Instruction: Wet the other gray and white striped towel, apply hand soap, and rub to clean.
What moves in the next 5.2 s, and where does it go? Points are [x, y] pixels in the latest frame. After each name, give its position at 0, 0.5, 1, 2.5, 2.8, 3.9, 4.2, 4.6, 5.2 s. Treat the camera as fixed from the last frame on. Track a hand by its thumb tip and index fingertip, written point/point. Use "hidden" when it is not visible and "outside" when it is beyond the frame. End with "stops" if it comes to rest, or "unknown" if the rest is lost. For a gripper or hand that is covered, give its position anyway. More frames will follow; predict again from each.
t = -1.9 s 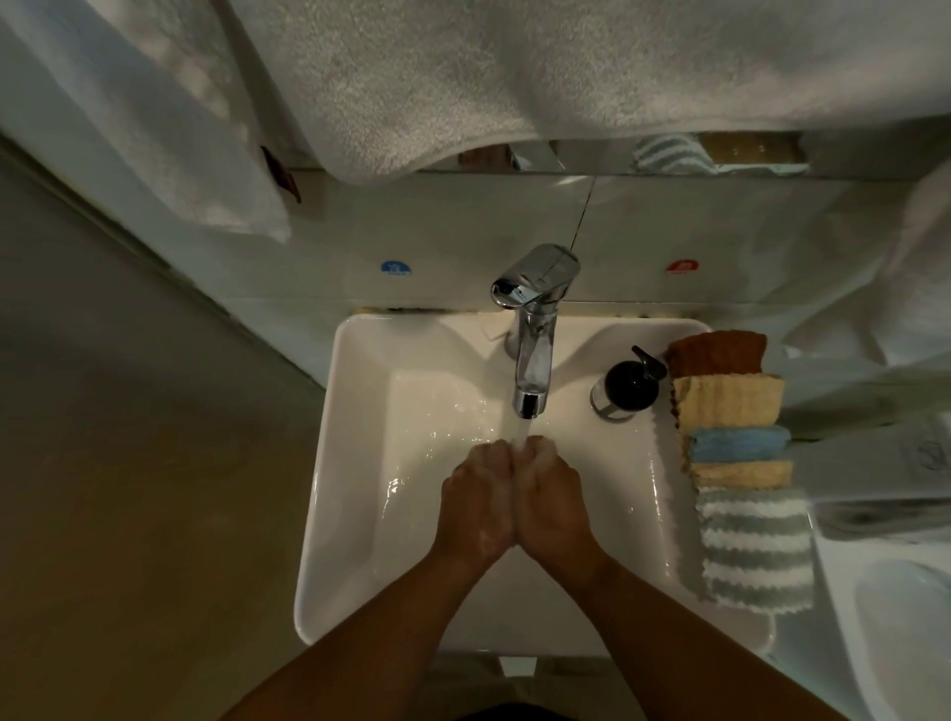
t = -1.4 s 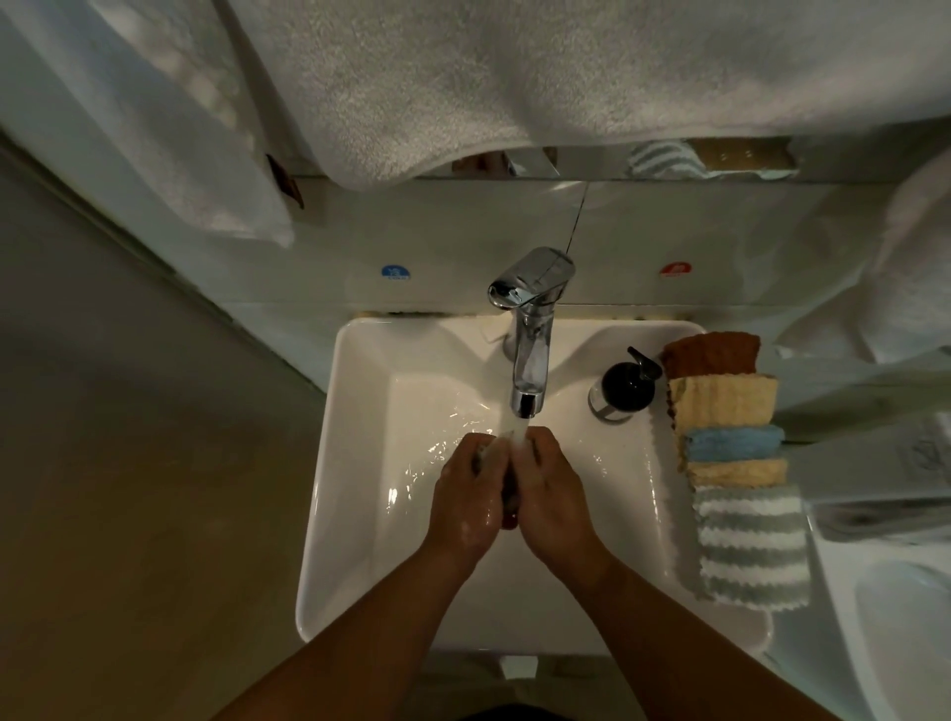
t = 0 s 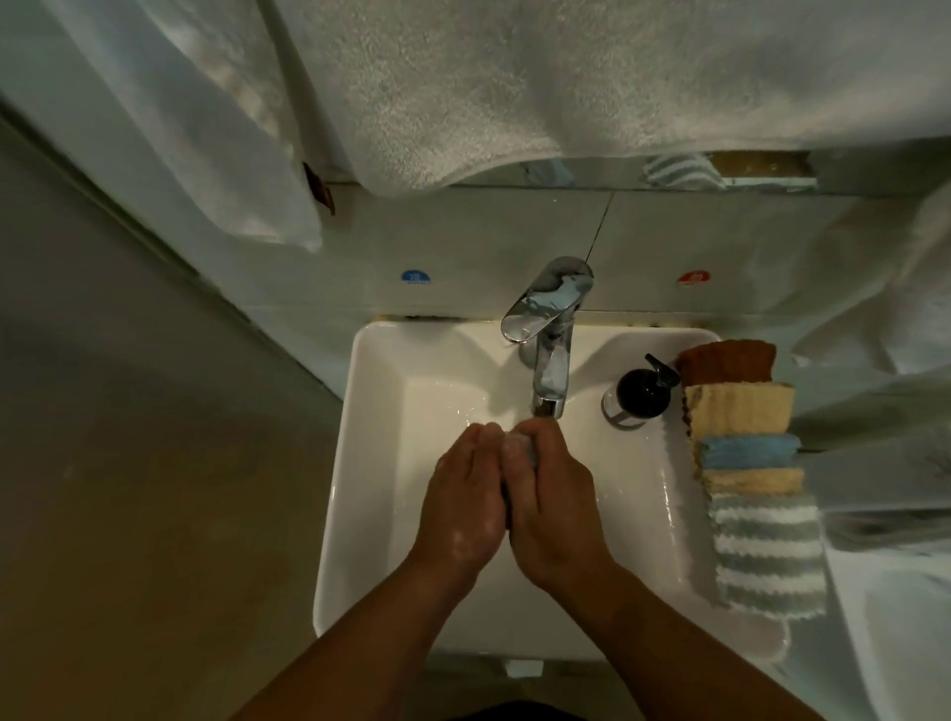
gray and white striped towel: hidden hidden hidden hidden hidden [587, 479] [592, 458] [650, 455] [642, 472]
left hand: [492, 421]/[519, 448] [498, 449]/[522, 493] [511, 454]/[521, 479] [498, 453]/[515, 485] [502, 445]/[523, 501] [538, 486]/[552, 414] [537, 415]/[532, 380] [603, 395]/[543, 339] [654, 385]/[570, 310]
right hand: [508, 437]/[501, 444] [505, 465]/[502, 480] [522, 452]/[508, 478] [506, 526]/[516, 512] [496, 540]/[510, 513] [606, 480]/[611, 441] [646, 475]/[653, 450] [787, 409]/[756, 443] [697, 469]/[750, 414]

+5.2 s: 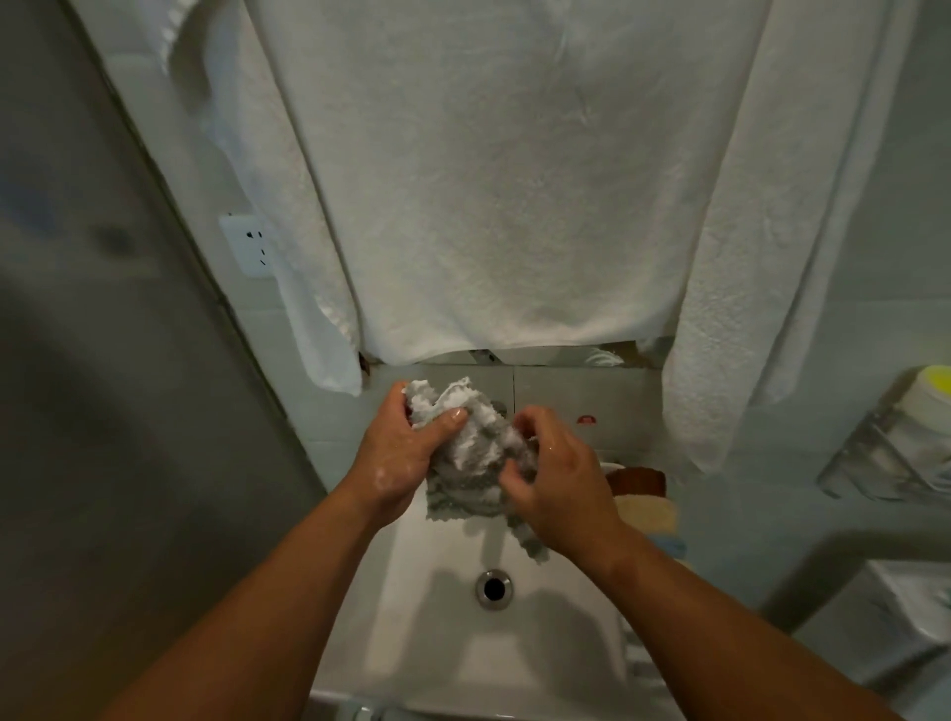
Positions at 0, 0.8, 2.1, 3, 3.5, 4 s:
gray and white striped towel: [473, 458] [453, 475] [446, 452] [457, 456] [459, 433] [475, 491]
left hand: [466, 413]/[445, 392] [395, 455]/[394, 412] [378, 426]/[370, 437] [382, 419]/[393, 426] [365, 402]/[372, 399] [397, 446]/[405, 455]
right hand: [500, 460]/[509, 428] [522, 418]/[508, 424] [522, 439]/[528, 443] [525, 420]/[524, 422] [547, 395]/[538, 415] [556, 440]/[554, 458]

